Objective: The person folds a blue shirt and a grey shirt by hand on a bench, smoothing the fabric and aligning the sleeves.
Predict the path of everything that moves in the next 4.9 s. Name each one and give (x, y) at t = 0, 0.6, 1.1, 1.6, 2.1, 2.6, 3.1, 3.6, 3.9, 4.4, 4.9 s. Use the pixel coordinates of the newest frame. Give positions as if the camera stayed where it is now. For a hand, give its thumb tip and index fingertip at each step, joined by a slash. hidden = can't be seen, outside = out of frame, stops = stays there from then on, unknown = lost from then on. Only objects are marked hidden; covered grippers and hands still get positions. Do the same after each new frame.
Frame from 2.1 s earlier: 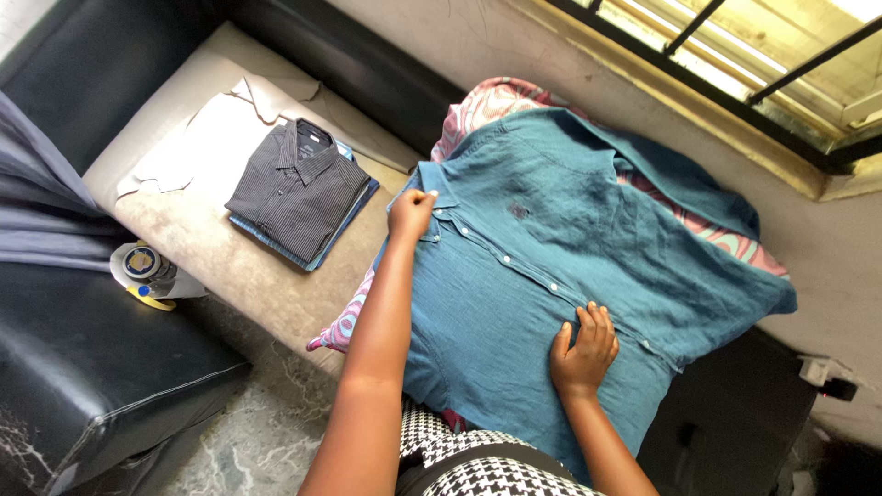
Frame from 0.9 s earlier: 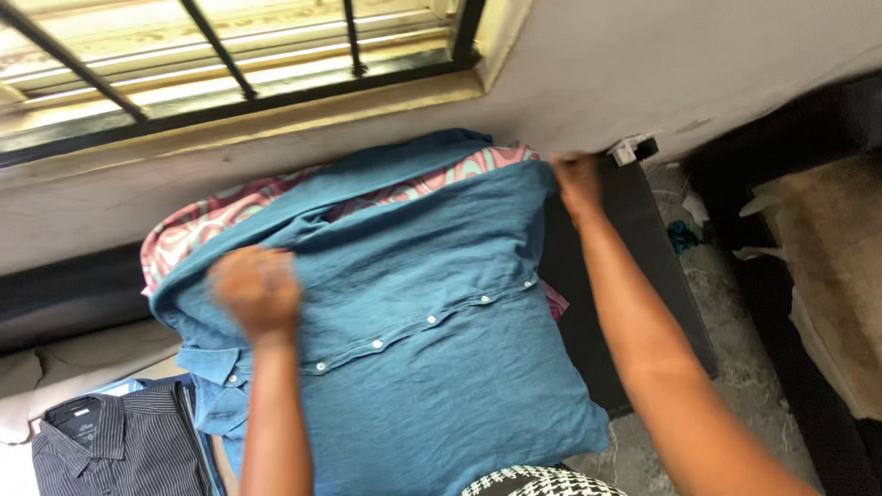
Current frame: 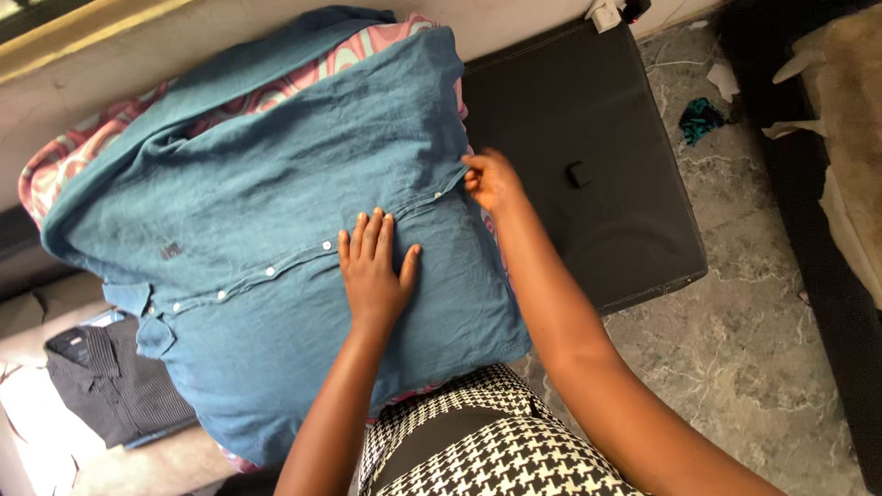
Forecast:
blue button-up shirt: (283, 241) (288, 242) (292, 251) (300, 255) (309, 261) (295, 279) (283, 260) (263, 280) (270, 262) (268, 269) (275, 267)
left hand: (414, 247)/(388, 215) (417, 246)/(398, 220) (415, 250)/(395, 222) (407, 341)/(361, 312) (375, 390)/(322, 370) (285, 377)/(238, 366) (207, 378)/(220, 387) (265, 348)/(236, 333) (207, 353)/(186, 350) (274, 343)/(238, 327) (207, 403)/(217, 402)
right hand: (469, 157)/(476, 152) (443, 203)/(440, 192) (392, 361)/(387, 317) (519, 285)/(526, 262) (515, 261)/(522, 245) (372, 348)/(370, 316) (371, 342)/(371, 313) (323, 352)/(321, 317) (319, 346)/(310, 316) (322, 347)/(311, 319) (327, 343)/(321, 317)

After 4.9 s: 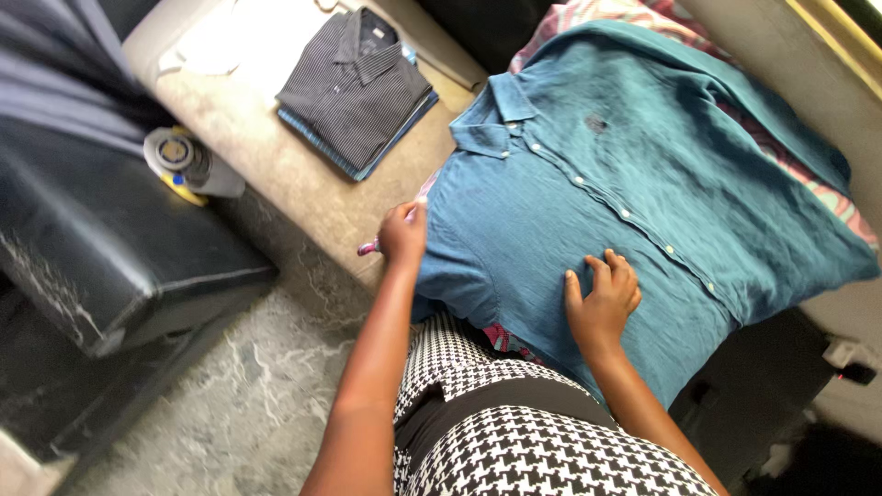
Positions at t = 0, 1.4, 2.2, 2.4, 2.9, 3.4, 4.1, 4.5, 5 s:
blue button-up shirt: (620, 207) (610, 206) (612, 207) (608, 219) (603, 218) (604, 221) (628, 237) outside outside
left hand: (424, 200)/(414, 204) (540, 267)/(530, 230) (544, 245)/(544, 215) (539, 248)/(541, 218) (523, 253)/(534, 218) (491, 241)/(474, 215) (431, 281)/(412, 270) (456, 47)/(458, 45) outside
right hand: (569, 277)/(590, 261) (555, 235)/(554, 214) (564, 272)/(577, 246) (612, 303)/(644, 282) (660, 359)/(678, 360) (649, 391)/(639, 390) (765, 432)/(741, 414) outside unknown

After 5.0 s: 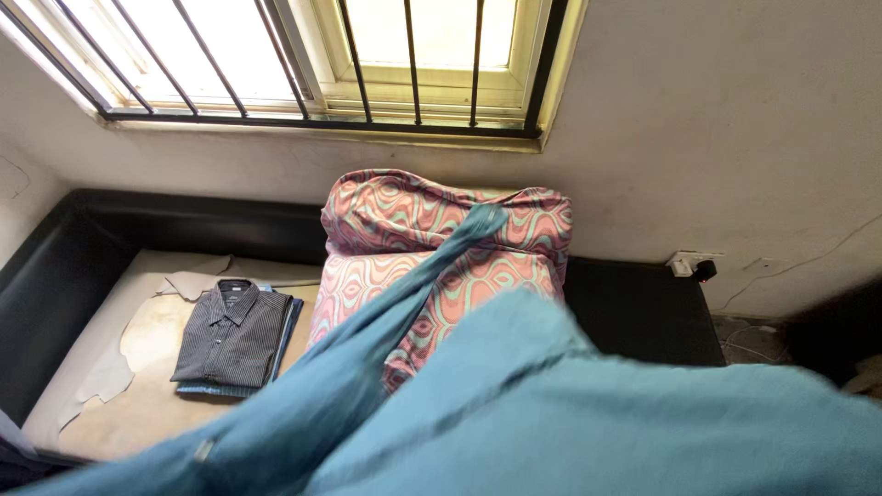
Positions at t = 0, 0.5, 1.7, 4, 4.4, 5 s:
blue button-up shirt: (510, 413) (430, 323) (412, 339) (461, 333) (427, 334) (435, 335)
left hand: (149, 235)/(155, 233) (273, 192)/(275, 191) (357, 316)/(362, 309) (313, 456)/(263, 456) (378, 356)/(364, 346) (378, 256)/(362, 257)
right hand: (711, 16)/(672, 42) (676, 259)/(658, 262) (425, 284)/(429, 281) (393, 316)/(393, 284) (470, 334)/(469, 314) (495, 261)/(494, 261)

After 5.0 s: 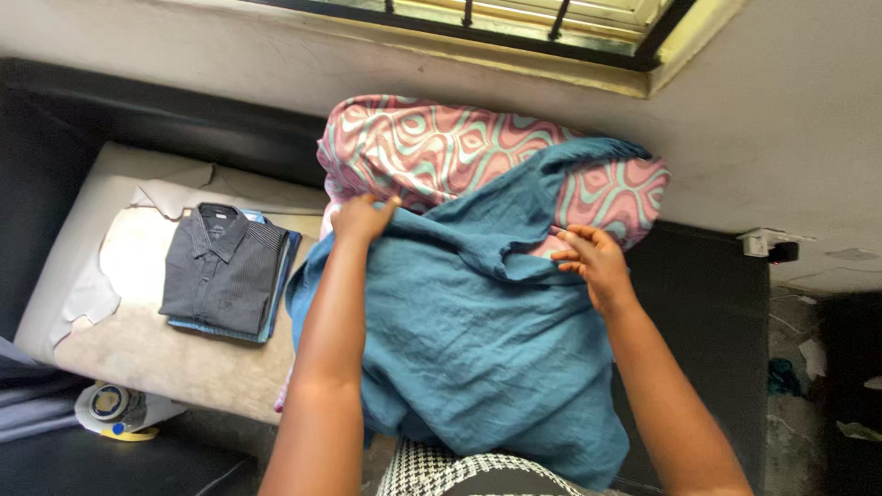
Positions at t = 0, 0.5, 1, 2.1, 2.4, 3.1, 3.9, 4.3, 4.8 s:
blue button-up shirt: (475, 324) (456, 277) (456, 274) (440, 253) (463, 262) (479, 275) (478, 310) (503, 344) (479, 298)
left hand: (400, 203)/(376, 198) (356, 143)/(350, 139) (339, 119)/(330, 121) (308, 334)/(289, 336) (281, 337)/(267, 338) (480, 347)/(481, 345) (527, 413)/(534, 399) (547, 469)/(564, 426) (545, 479)/(545, 449)
right hand: (568, 236)/(565, 231) (593, 82)/(592, 83) (590, 250)/(587, 234) (572, 369)/(591, 337) (590, 371)/(592, 359) (584, 402)/(597, 367) (555, 427)/(519, 422) (626, 379)/(615, 349) (619, 408)/(625, 395)

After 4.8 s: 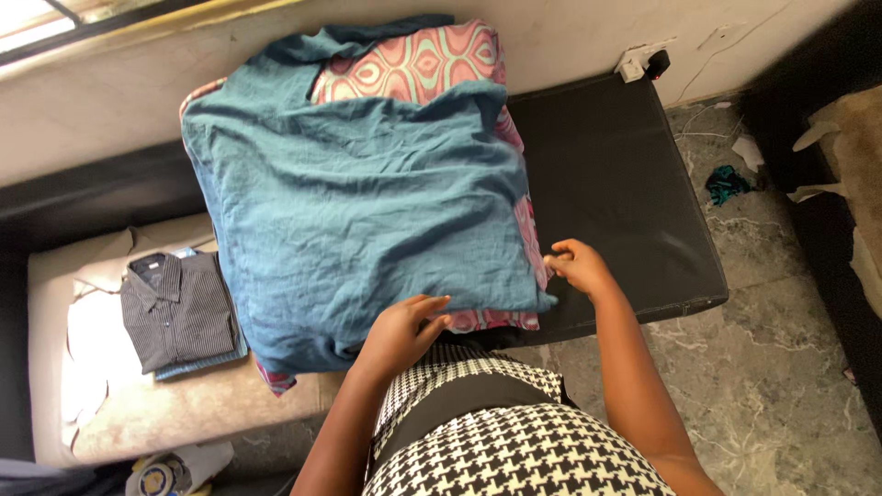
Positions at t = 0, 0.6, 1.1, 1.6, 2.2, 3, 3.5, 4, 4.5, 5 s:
blue button-up shirt: (365, 214) (365, 206) (370, 221) (346, 202) (378, 176) (362, 161) (359, 167) (339, 153) (352, 163) (345, 173)
left hand: (448, 320)/(448, 300) (411, 221)/(412, 209) (363, 136)/(367, 129) (340, 102)/(338, 90) (273, 74)/(270, 57) (464, 63)/(456, 41) (407, 3)/(404, 8) (450, 237)/(441, 205) (388, 291)/(384, 268) (355, 316)/(351, 324)
right hand: (544, 259)/(550, 248) (517, 179)/(515, 178) (510, 83)/(510, 90) (492, 146)/(488, 161) (528, 17)/(543, 7) (512, 281)/(514, 286) (521, 311)/(521, 309) (512, 268)/(511, 262) (478, 234)/(488, 215) (459, 227)/(476, 196)

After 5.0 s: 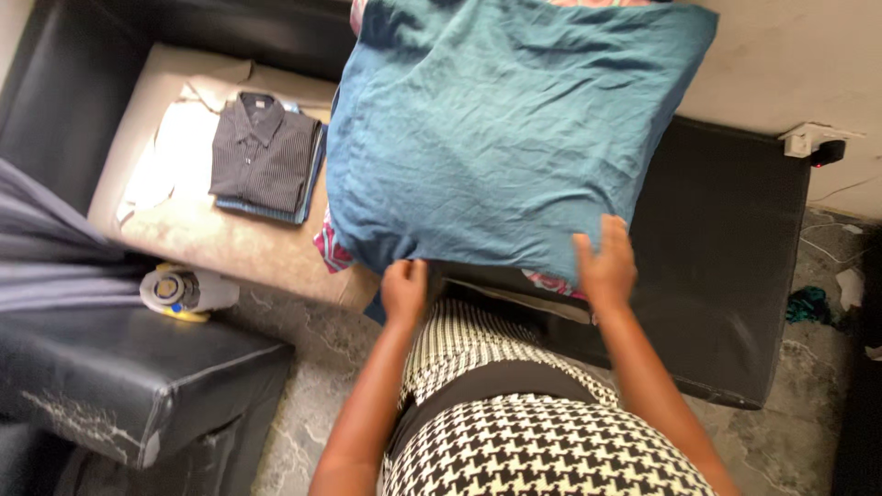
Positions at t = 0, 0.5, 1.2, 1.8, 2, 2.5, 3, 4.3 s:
blue button-up shirt: (496, 131) (503, 126) (483, 125) (398, 86) (363, 87) (352, 109) (409, 93) (509, 114)
pink patterned cloth: (333, 248) (333, 248) (333, 248) (401, 210) (409, 202) (408, 239) (422, 252) (541, 250)
left hand: (429, 264)/(420, 269) (412, 275)/(398, 268) (387, 243)/(405, 259) (354, 218)/(331, 214) (336, 220)/(337, 229) (330, 294)/(318, 284) (314, 243)/(312, 248) (578, 183)/(575, 169)
right hand: (577, 237)/(608, 217) (499, 248)/(503, 244) (426, 296)/(426, 267) (487, 83)/(488, 79) (494, 40)/(485, 44) (493, 119)/(470, 128) (363, 226)/(359, 168) (578, 299)/(591, 296)

